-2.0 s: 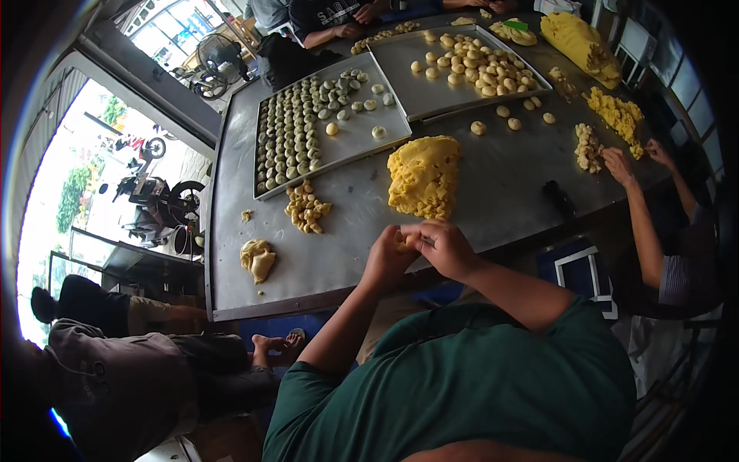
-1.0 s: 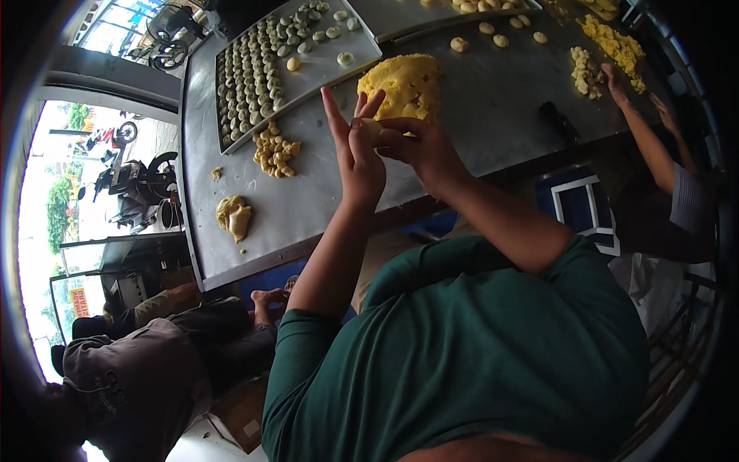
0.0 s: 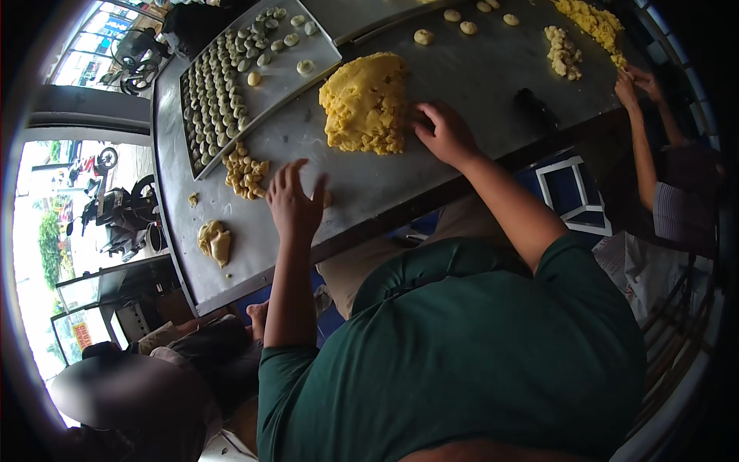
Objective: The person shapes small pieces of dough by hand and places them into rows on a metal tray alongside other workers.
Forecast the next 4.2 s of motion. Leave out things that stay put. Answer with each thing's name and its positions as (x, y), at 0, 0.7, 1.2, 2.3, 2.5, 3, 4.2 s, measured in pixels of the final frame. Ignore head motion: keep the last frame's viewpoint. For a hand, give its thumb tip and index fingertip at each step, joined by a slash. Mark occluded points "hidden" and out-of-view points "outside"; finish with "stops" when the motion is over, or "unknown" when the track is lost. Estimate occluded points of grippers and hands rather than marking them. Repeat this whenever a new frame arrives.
small pale dough piece: hidden (244, 190) (313, 190) hidden hidden hidden hidden
small lump of yellow filling: hidden hidden hidden (430, 110) (432, 122) (449, 133) hidden
left hand: (317, 176)/(304, 161) (259, 193)/(241, 188) (324, 184)/(314, 174) (320, 186)/(312, 178) (328, 176)/(319, 169) (319, 179)/(310, 170) (318, 181)/(311, 174)
right hand: (414, 125)/(414, 108) (401, 106)/(399, 92) (415, 101)/(415, 96) (428, 133)/(431, 129) (438, 123)/(428, 105) (446, 127)/(438, 115) (422, 131)/(413, 112)

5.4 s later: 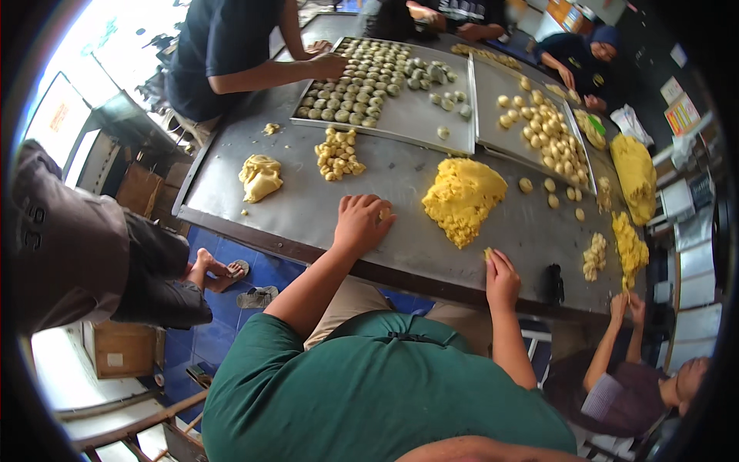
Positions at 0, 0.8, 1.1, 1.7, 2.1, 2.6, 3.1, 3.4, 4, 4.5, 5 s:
small pale dough piece: (382, 213) (373, 222) (367, 221) (357, 219) (350, 217) (350, 217) (364, 208) (401, 224) (431, 265) (428, 250) (419, 248)
small lump of yellow filling: (488, 253) hidden hidden (504, 239) (499, 240) (501, 239) (504, 238) (485, 234) hidden hidden hidden
left hand: (391, 217)/(388, 206) (384, 222)/(383, 211) (379, 225)/(375, 217) (369, 197)/(361, 196) (371, 168)/(363, 171) (343, 199)/(334, 192) (356, 207)/(353, 207) (389, 209)/(402, 214) (438, 277)/(441, 259) (432, 269)/(428, 250) (421, 268)/(420, 248)
right hand: (490, 259)/(492, 251) (480, 248)/(481, 230) (478, 237)/(482, 225) (499, 240)/(506, 229) (515, 244)/(512, 239) (492, 241)/(506, 229) (500, 243)/(508, 229) (484, 240)/(492, 229) (443, 277)/(439, 263) (429, 271)/(429, 254) (431, 264)/(425, 254)

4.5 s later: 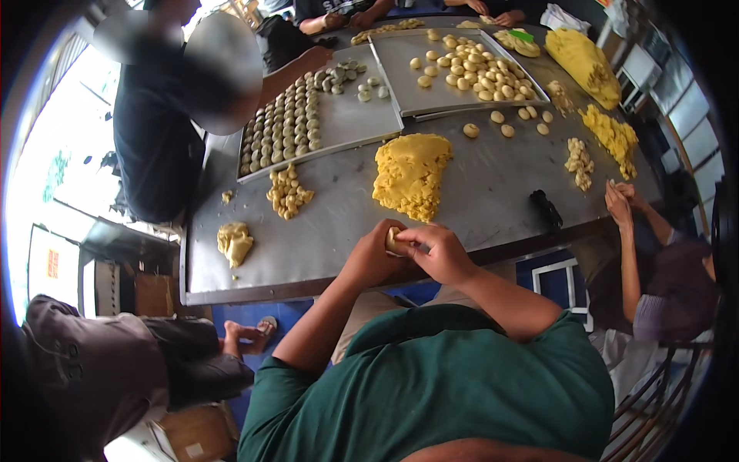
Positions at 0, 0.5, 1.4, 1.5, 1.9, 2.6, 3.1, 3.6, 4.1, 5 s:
small pale dough piece: (394, 240) (386, 242) (391, 236) (390, 234) (385, 226) (374, 223) (365, 196) (356, 168) hidden hidden
left hand: (409, 255)/(399, 239) (401, 258)/(394, 240) (405, 245)/(396, 230) (404, 245)/(396, 234) (389, 214)/(381, 185) (361, 201)/(337, 186) (339, 224)/(336, 207) (345, 223)/(339, 216) (301, 198)/(300, 189) (332, 219)/(324, 211)
right hand: (404, 258)/(398, 243) (403, 251)/(394, 245) (395, 237)/(398, 202) (393, 238)/(395, 201) (397, 217)/(383, 222) (390, 228)/(393, 205) (447, 191)/(452, 180) (446, 195)/(449, 183) (448, 190)/(450, 181) (443, 196)/(444, 183)

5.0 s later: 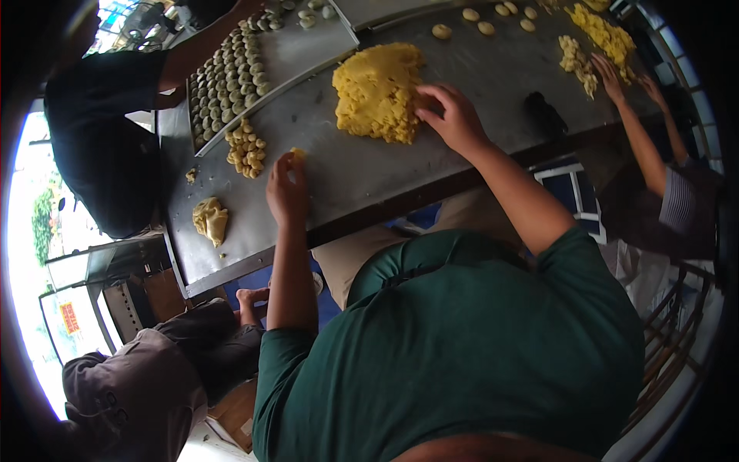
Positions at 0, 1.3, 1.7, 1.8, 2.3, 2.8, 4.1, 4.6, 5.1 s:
small pale dough piece: (291, 174) (326, 163) (326, 164) (328, 162) (325, 163) hidden hidden hidden (313, 178)
small lump of yellow filling: hidden hidden hidden hidden (440, 139) hidden (442, 93) (445, 95) (438, 96)
left hand: (302, 162)/(291, 156) (332, 167)/(326, 157) (334, 166)/(325, 153) (336, 166)/(328, 151) (335, 164)/(327, 152) (330, 164)/(325, 153) (321, 179)/(315, 175) (336, 119)/(328, 130) (308, 146)/(300, 160)
right hand: (422, 110)/(421, 94) (442, 114)/(433, 104) (438, 117)/(429, 106) (436, 100)/(429, 90) (445, 142)/(439, 128) (441, 107)/(430, 93) (438, 98)/(436, 80) (443, 101)/(439, 81) (437, 101)/(433, 85)

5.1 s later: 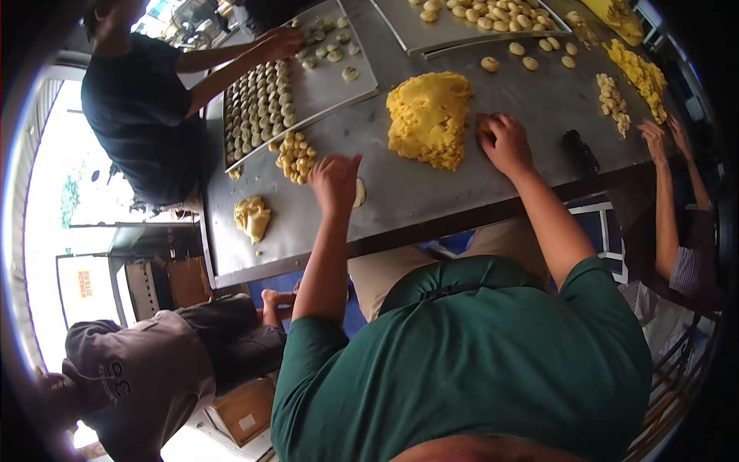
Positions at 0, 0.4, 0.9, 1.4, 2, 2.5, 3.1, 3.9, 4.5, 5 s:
small pale dough piece: (359, 192) (350, 192) (421, 176) hidden hidden hidden hidden (392, 183) (369, 210) hidden
small lump of yellow filling: (484, 127) (481, 129) (422, 168) hidden hidden hidden hidden hidden hidden hidden
left hand: (357, 161)/(348, 174) (344, 194)/(338, 190) (380, 177)/(406, 167) (436, 212)/(425, 187) (435, 226)/(418, 197) (432, 215)/(416, 188) (423, 166)/(418, 152) (373, 163)/(352, 146) (360, 198)/(352, 181) (337, 178)/(338, 169)
right hand: (482, 132)/(480, 116) (481, 134)/(481, 120) (428, 185)/(427, 170) (424, 209)/(416, 202) (423, 214)/(413, 205) (415, 209)/(412, 204) (422, 169)/(414, 168) (411, 183)/(411, 164) (463, 142)/(467, 127) (470, 125)/(471, 115)

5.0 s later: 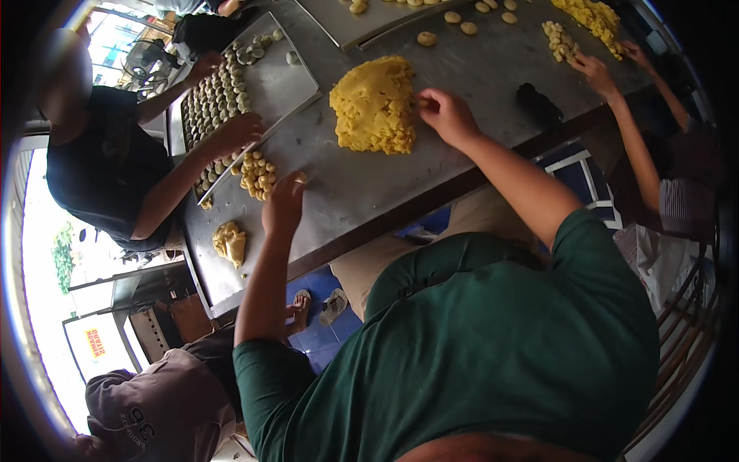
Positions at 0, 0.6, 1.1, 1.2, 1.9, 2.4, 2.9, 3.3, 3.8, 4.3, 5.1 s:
small pale dough piece: (300, 177) (314, 180) (328, 184) (331, 185) (322, 194) (323, 194) (321, 192) (317, 196) (312, 201) (312, 201) (344, 174)
small lump of yellow filling: hidden hidden hidden hidden hidden hidden hidden hidden (453, 98) (450, 99) (385, 161)
left hand: (302, 186)/(301, 177) (337, 186)/(336, 176) (342, 187)/(338, 173) (338, 186)/(333, 175) (332, 183)/(324, 174) (335, 183)/(326, 176) (331, 180)/(322, 172) (318, 182)/(310, 179) (295, 147)/(292, 156) (288, 168)/(291, 174) (317, 184)/(332, 169)
right hand: (420, 104)/(420, 94) (424, 115)/(420, 107) (445, 138)/(434, 127) (432, 124)/(420, 106) (433, 113)/(423, 103) (454, 133)/(442, 118) (447, 108)/(439, 98) (441, 112)/(428, 99) (451, 106)/(447, 85) (453, 106)/(449, 86) (398, 174)/(393, 158)

